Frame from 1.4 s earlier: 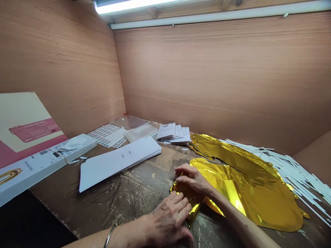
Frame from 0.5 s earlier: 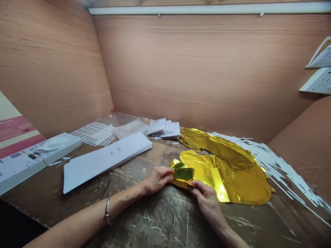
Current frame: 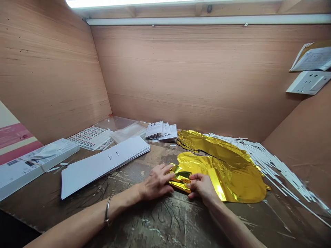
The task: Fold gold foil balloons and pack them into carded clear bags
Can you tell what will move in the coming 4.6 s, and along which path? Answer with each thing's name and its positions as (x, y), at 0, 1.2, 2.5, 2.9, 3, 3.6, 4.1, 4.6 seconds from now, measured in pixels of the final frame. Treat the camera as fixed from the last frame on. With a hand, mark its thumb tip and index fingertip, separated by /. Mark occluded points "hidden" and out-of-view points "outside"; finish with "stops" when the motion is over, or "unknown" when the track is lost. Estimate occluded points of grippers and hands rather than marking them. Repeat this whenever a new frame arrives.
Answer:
folded gold foil balloon: (181, 180) hidden hidden hidden hidden (197, 166) (180, 197) (182, 189)
white folding backing card: (108, 162) (108, 162) (104, 157) (111, 159) (110, 160) (145, 180) (153, 183) (175, 185)
left hand: (173, 188)/(176, 179) (113, 179)/(111, 159) (92, 171)/(91, 175) (101, 174)/(94, 182) (100, 174)/(93, 182) (124, 189)/(131, 182) (130, 170)/(125, 158) (167, 189)/(170, 170)

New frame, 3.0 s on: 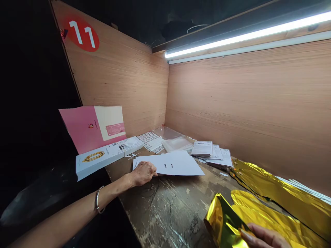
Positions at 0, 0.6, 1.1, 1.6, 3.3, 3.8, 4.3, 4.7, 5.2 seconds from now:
folded gold foil balloon: hidden (280, 222) outside (240, 240) hidden hidden hidden hidden hidden
white folding backing card: (169, 165) (209, 203) (209, 209) (239, 229) hidden hidden (265, 200) (251, 218) (251, 219)
clear plastic bag: hidden hidden hidden hidden (181, 142) (183, 142) (209, 177) (220, 216) (215, 215)
left hand: (157, 173)/(151, 177) (180, 199)/(185, 195) (186, 183)/(180, 169) (223, 227)/(230, 205) (183, 150)/(181, 148) (181, 140)/(179, 144) (210, 180)/(204, 176) (230, 238)/(212, 216) (208, 207)/(197, 196)

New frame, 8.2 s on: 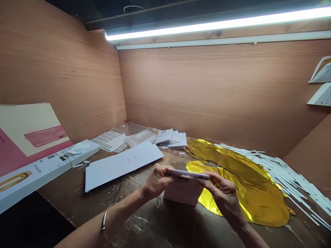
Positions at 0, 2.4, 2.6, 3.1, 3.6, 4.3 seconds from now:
white folding backing card: (185, 186) (183, 171) (184, 168) (185, 165) (184, 163) (203, 136)
clear plastic bag: (185, 187) (183, 175) (184, 169) (185, 166) (184, 164) (203, 136)
white straw: hidden hidden hidden (215, 176) (195, 171) hidden
left hand: (181, 180)/(187, 178) (175, 185)/(181, 179) (179, 179)/(182, 179) (191, 179)/(189, 179) (188, 175)/(188, 174) outside

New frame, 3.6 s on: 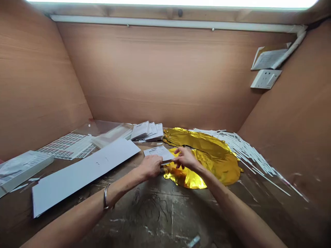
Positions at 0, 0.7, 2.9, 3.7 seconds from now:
white folding backing card: (159, 154) (175, 125) (154, 167) (153, 170)
clear plastic bag: (159, 156) (175, 125) (154, 171) (153, 172)
left hand: (163, 165)/(163, 164) (184, 237)/(180, 236) unknown
right hand: (172, 158)/(174, 154) (185, 118)/(183, 120) (170, 169)/(171, 169) (171, 188)/(170, 191)

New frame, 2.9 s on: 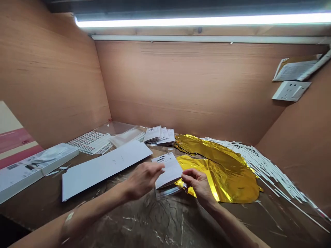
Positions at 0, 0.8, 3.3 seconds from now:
white folding backing card: (167, 169) (164, 173) (164, 176)
right hand: (182, 174)/(183, 175) (182, 194)/(181, 197) (182, 196)/(175, 198)

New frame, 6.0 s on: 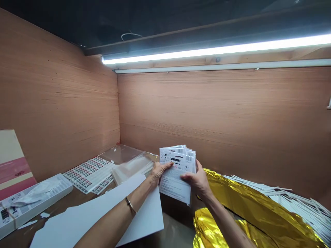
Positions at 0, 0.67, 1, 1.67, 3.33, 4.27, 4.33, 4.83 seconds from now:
white folding backing card: (177, 178) (222, 240) (218, 244) outside hidden hidden hidden hidden
clear plastic bag: (177, 179) (222, 240) (218, 244) outside hidden hidden hidden hidden
stack of packaged balloons: (178, 171) (217, 228) (213, 233) (190, 245) hidden (164, 200) (166, 200) (168, 200)
white folding backing card: (106, 219) (102, 236) (100, 216) (94, 221) stops
left hand: (174, 164)/(171, 162) outside/(168, 242) (147, 208)/(144, 198) outside/(173, 229) unknown
right hand: (184, 176)/(191, 161) (229, 240)/(232, 220) (226, 245)/(226, 223) outside/(207, 214) (175, 190)/(178, 177) (174, 197)/(175, 181) (175, 197)/(174, 182) (183, 203)/(184, 172)

